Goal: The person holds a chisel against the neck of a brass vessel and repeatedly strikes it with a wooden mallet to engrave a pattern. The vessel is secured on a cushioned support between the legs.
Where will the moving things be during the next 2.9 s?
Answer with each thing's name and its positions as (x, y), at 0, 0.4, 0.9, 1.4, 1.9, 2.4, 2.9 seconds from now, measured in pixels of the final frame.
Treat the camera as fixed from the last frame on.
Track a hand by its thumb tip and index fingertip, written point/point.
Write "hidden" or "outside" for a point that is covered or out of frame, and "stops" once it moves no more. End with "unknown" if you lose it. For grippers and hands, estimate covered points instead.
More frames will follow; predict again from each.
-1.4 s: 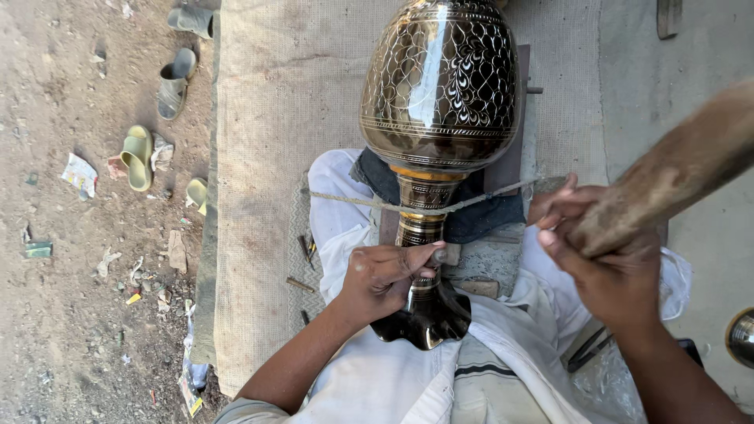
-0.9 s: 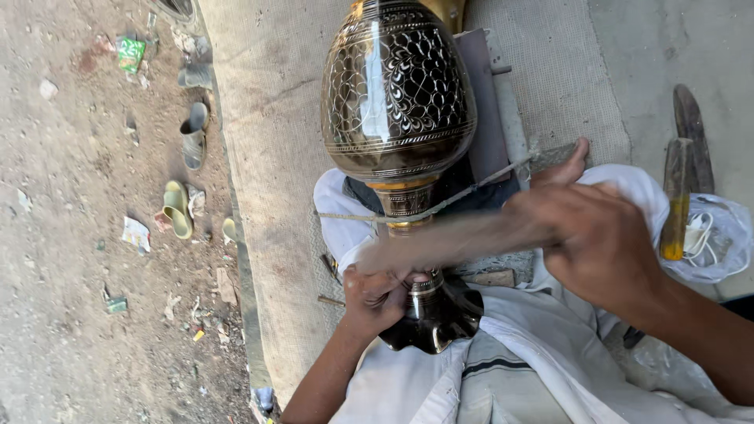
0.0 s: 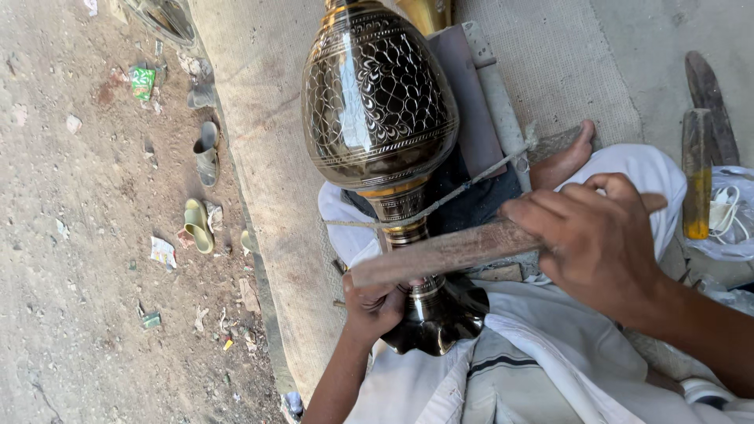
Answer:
wooden mallet stick: (495, 241) (501, 231) (512, 209) (628, 102) (533, 157) (506, 226) (525, 189)
small metal chisel: hidden (411, 268) (420, 258) (431, 247) (433, 244) (434, 249) (435, 254)
left hand: (402, 279)/(417, 273) (400, 277)/(418, 262) (412, 269)/(425, 252) (416, 267)/(429, 238) (417, 266)/(429, 235) (420, 266)/(434, 251) (422, 269)/(430, 245)
right hand: (539, 249)/(513, 205) (548, 246)/(521, 203) (544, 230)/(525, 185) (530, 198)/(529, 157) (549, 209)/(525, 189) (567, 224)/(539, 193) (581, 182)/(544, 161)

